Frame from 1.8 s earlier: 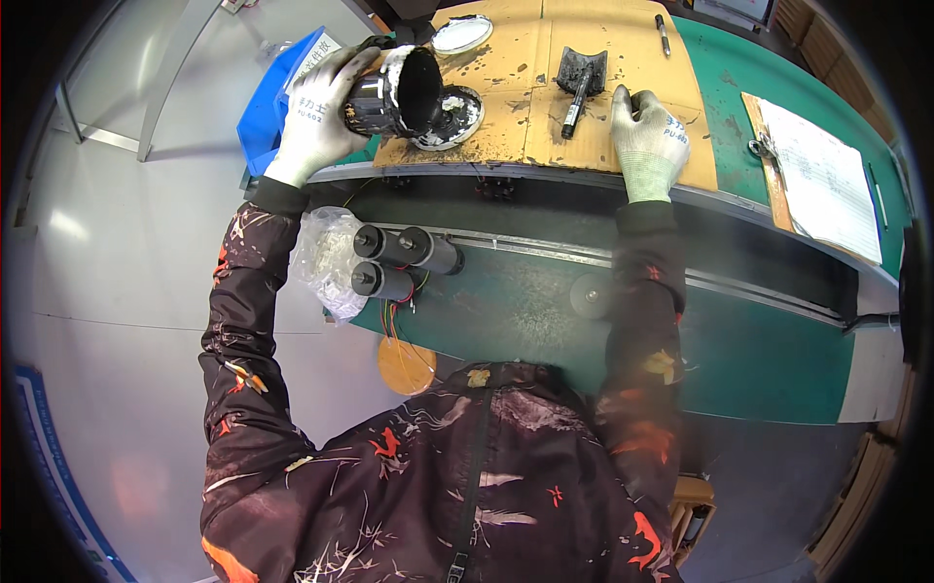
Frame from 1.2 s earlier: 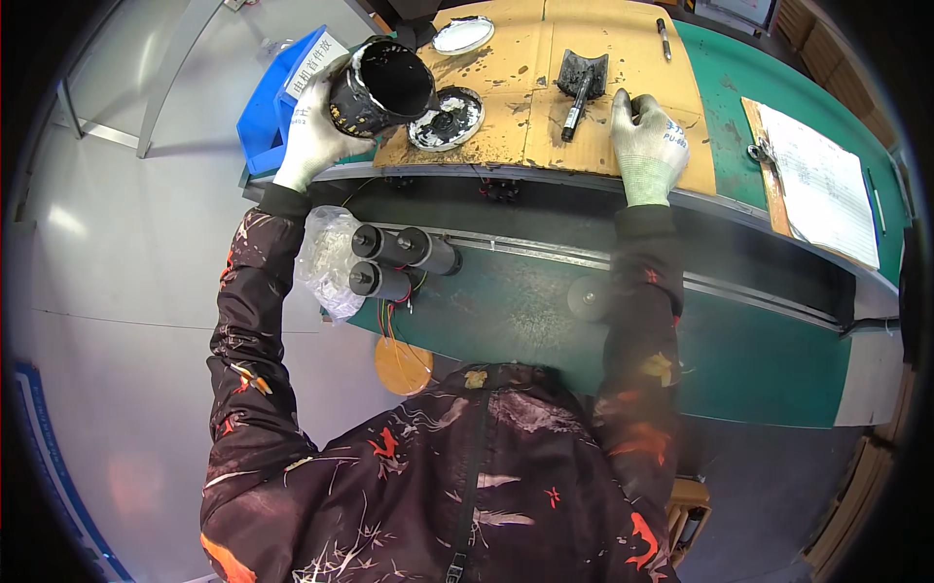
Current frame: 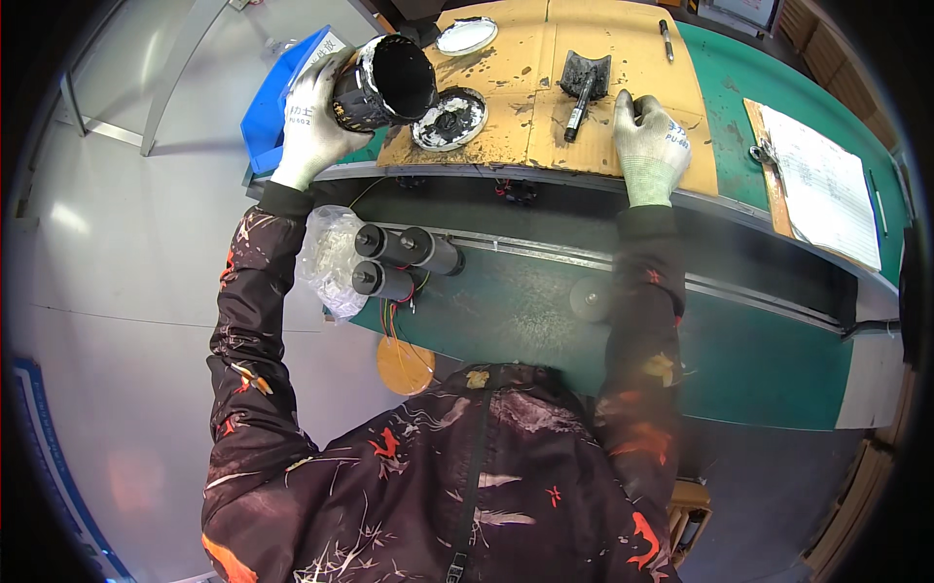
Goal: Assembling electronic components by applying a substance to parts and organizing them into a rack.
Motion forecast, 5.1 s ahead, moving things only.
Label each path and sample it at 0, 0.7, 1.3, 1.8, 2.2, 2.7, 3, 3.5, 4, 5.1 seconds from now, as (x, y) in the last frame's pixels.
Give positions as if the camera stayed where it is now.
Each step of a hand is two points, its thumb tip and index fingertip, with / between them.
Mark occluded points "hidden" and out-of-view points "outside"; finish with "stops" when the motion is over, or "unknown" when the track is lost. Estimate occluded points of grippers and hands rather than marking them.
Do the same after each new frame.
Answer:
black paint bucket: (384, 86) (393, 97) (387, 95) (395, 101) (379, 95) (381, 68) (427, 45) (375, 57) (377, 69) (481, 29)
white bucket lid: (467, 36) (467, 36) (467, 36) (467, 36) (467, 36) (467, 36) (467, 36) (467, 36) (466, 41) (506, 86)
left hand: (363, 121)/(351, 51) (371, 130)/(367, 62) (366, 127)/(357, 59) (377, 130)/(369, 65) (370, 131)/(347, 65) (394, 116)/(360, 72) (432, 65)/(422, 40) (384, 68)/(372, 52) (371, 74)/(365, 55) (452, 60)/(422, 33)
right hand: (623, 96)/(635, 115) (623, 95)/(636, 117) (622, 95)/(634, 116) (623, 96)/(635, 116) (623, 98)/(634, 116) (624, 105)/(636, 126) (619, 105)/(630, 124) (630, 98)/(643, 109) (489, 54)/(484, 38) (534, 155)/(526, 140)

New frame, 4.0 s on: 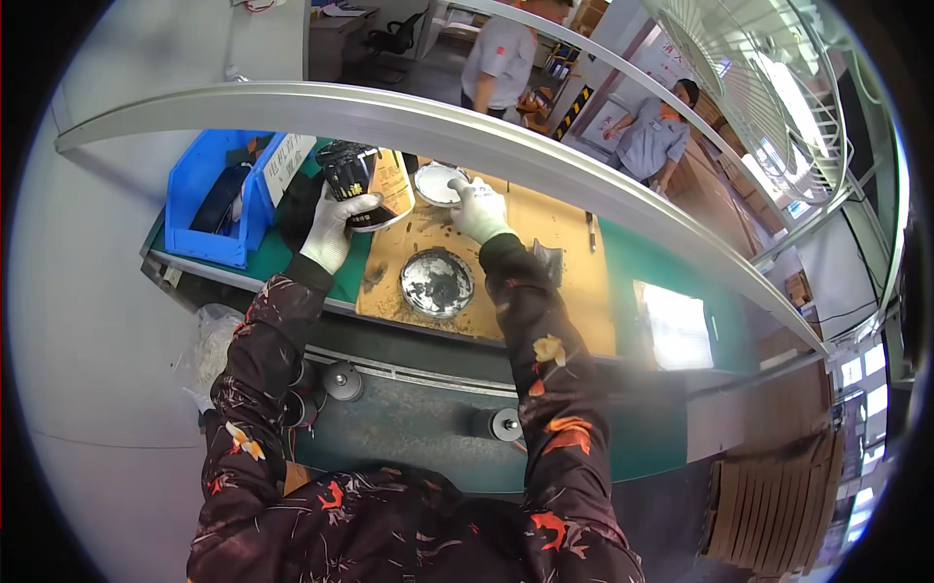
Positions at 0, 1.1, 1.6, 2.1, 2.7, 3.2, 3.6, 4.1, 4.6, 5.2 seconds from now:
black paint bucket: (366, 185) (471, 185) (460, 194) stops
white bucket lid: (441, 184) (546, 290) (426, 359) (425, 282) (464, 155) (459, 160) (460, 161) (461, 159) (471, 168) (471, 168)
left hand: (376, 198)/(368, 168) (447, 212)/(423, 167) (370, 318)/(418, 305) (405, 257)/(427, 227) (484, 177)/(478, 143) (485, 164)/(477, 141) (487, 161)/(483, 140) (486, 157)/(482, 143) (445, 369)/(451, 356) (386, 413)/(370, 402)
right hand: (456, 204)/(456, 186) (541, 341)/(547, 334) (453, 406)/(449, 396) (523, 343)/(534, 328) (582, 286)/(581, 285) (582, 286)/(578, 285) (579, 285)/(576, 284) (576, 287)/(576, 287) (468, 405)/(471, 389) (453, 350)/(459, 348)

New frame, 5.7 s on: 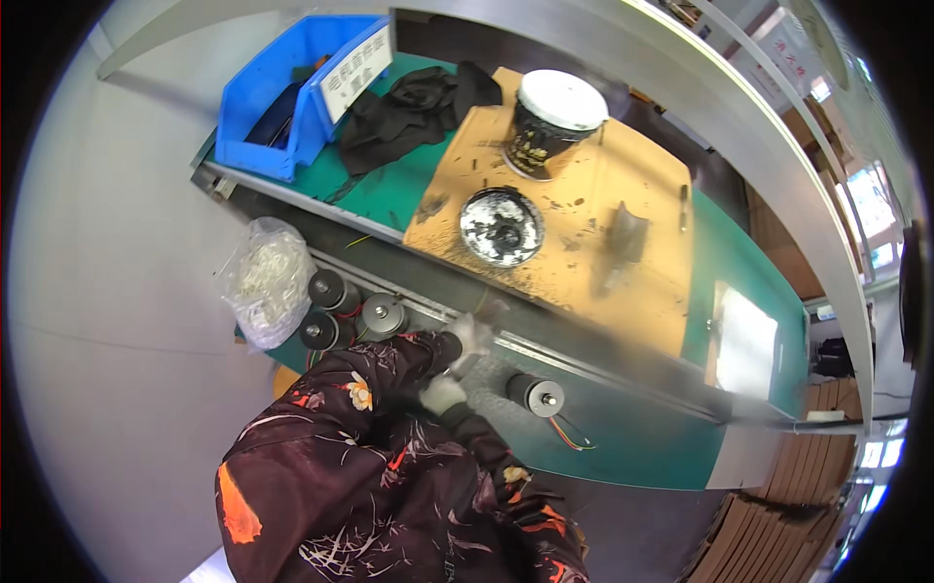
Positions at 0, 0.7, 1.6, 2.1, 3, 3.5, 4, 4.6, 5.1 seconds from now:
black pen-shaped paint applicator: (610, 273) (610, 273) (613, 253) (550, 206) (484, 389) (484, 392) (483, 393) (530, 408) (518, 412)
cylindrical motor with wires: (470, 350) (449, 384) (444, 379) (449, 378) (453, 377) (450, 377) (449, 380) (429, 382) (380, 346)
left hand: (485, 350)/(471, 323) (462, 397)/(442, 358) (413, 392)/(406, 358) (391, 401)/(387, 399) (377, 406)/(373, 405) (377, 407)/(371, 405) (384, 406)/(376, 398) (442, 394)/(419, 356) (393, 355)/(357, 330)
right hand: (420, 388)/(437, 382) (463, 388)/(479, 359) (624, 271)/(612, 252) (562, 192)/(569, 199) (492, 377)/(500, 376) (490, 384)/(498, 384) (489, 389)/(497, 387) (563, 393)/(551, 398) (544, 414)/(535, 417)

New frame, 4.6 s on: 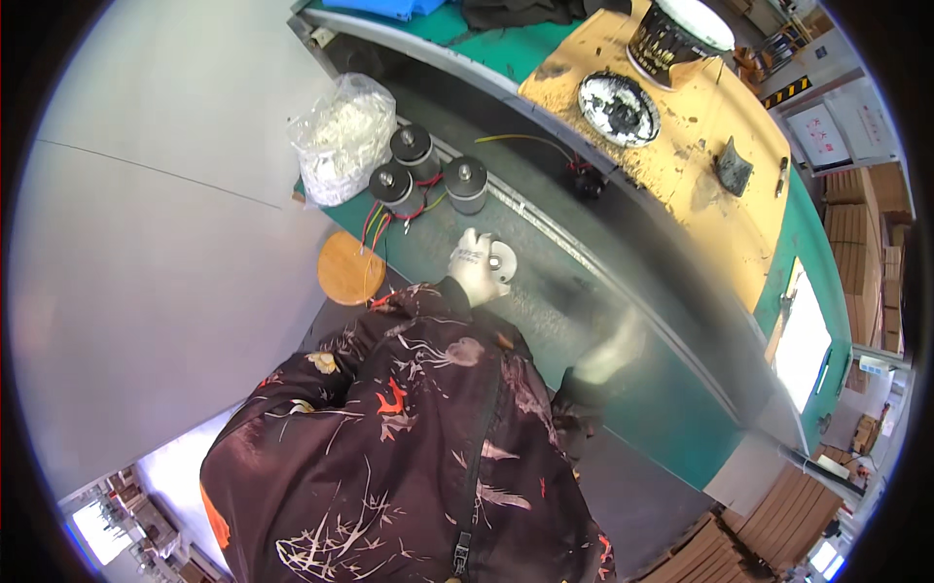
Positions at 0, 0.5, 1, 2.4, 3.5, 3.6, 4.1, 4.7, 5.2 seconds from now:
black pen-shaped paint applicator: (595, 316) (576, 317) (581, 374) (572, 354) (666, 118) (677, 154) (577, 291) (572, 289) (701, 224)
cylindrical motor with wires: (495, 262) (454, 212) hidden (447, 218) stops
cylindrical motor with wires: (588, 182) (588, 182) hidden (558, 251) (545, 271) stops
left hand: (503, 283)/(491, 236) (462, 229)/(432, 193) (580, 219)/(589, 190) (557, 275)/(560, 230) (461, 287)/(453, 284) (446, 282)/(439, 282) (428, 288)/(423, 285) stops
right hand: (635, 309)/(620, 312) (608, 327)/(598, 329) (610, 390)/(598, 390) (605, 371)/(592, 373) (687, 108)/(691, 114) (683, 142)/(688, 144) (578, 278)/(588, 282) (571, 280)/(578, 283) (691, 187)/(693, 186)

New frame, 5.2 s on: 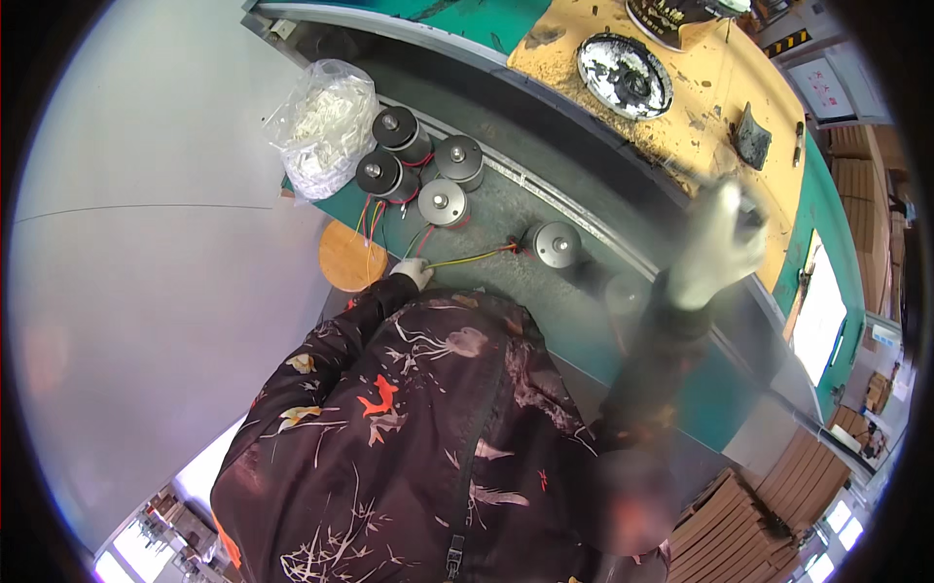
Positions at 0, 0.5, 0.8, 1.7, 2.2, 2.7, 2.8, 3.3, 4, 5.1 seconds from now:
black pen-shaped paint applicator: (718, 204) (689, 108) (606, 269) (580, 272) (650, 302) (723, 211) (742, 178) (737, 181) (737, 181) hidden
cylindrical motor with wires: (442, 204) (442, 204) (442, 204) (442, 204) (442, 204) (442, 204) (442, 204) (442, 204) (452, 224) (501, 456)
cylindrical motor with wires: (553, 243) (551, 244) (551, 245) (551, 243) (546, 240) (534, 213) (533, 216) (536, 213) (502, 316) (420, 453)
left hand: (430, 271)/(425, 269) (433, 271)/(427, 271) (431, 270)/(425, 270) (437, 274)/(429, 266) (547, 270)/(548, 210) (539, 238)/(532, 186) (536, 240)/(532, 187) (496, 284)/(492, 250) (438, 161)/(453, 181) (493, 440)/(501, 435)
right hand: (711, 173)/(713, 169) (712, 109)/(720, 112) (624, 251)/(631, 254) (593, 269)/(602, 269) (676, 313)/(664, 305) (710, 245)/(730, 235) (718, 202)/(740, 193) (574, 236)/(540, 236) (517, 307)/(514, 293) (412, 460)/(415, 449)

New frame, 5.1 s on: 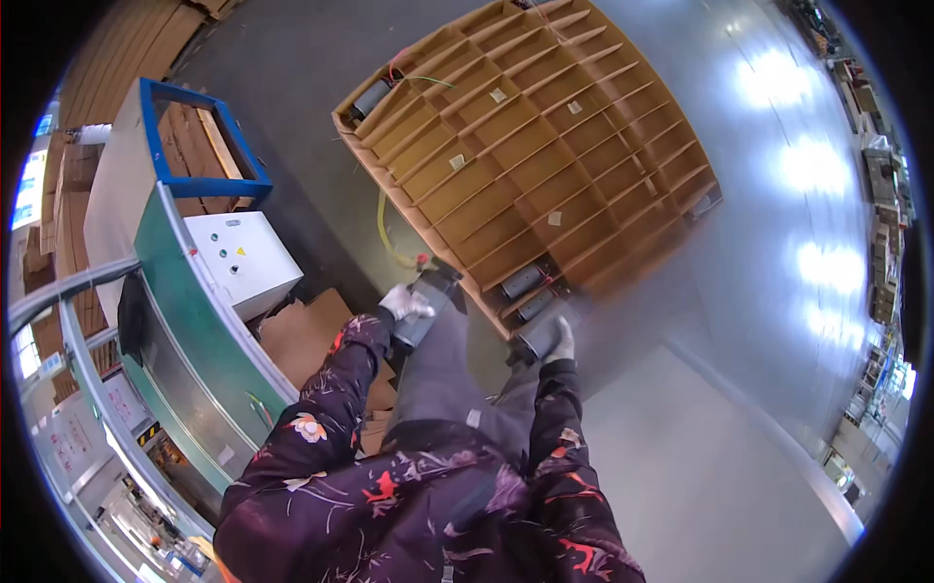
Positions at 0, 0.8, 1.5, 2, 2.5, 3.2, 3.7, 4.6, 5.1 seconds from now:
cylindrical motor with wires: (423, 303) (499, 227) (492, 236) stops
cylindrical motor with wires: (540, 332) (512, 264) stops
left hand: (433, 314)/(425, 303) (507, 242)/(495, 234) (528, 273)/(525, 271) (498, 283)/(493, 290) (505, 301)/(502, 286) (493, 281)/(488, 258) (495, 280)/(489, 258) (462, 362)/(449, 353) (417, 519)/(416, 535)
right hand: (560, 317)/(554, 312) (512, 254)/(523, 269) (550, 252)/(549, 244) (521, 293)/(509, 275) (516, 287)/(516, 274) (507, 259)/(501, 240) (506, 270)/(498, 250) (538, 295)/(537, 282) (514, 363)/(520, 349)

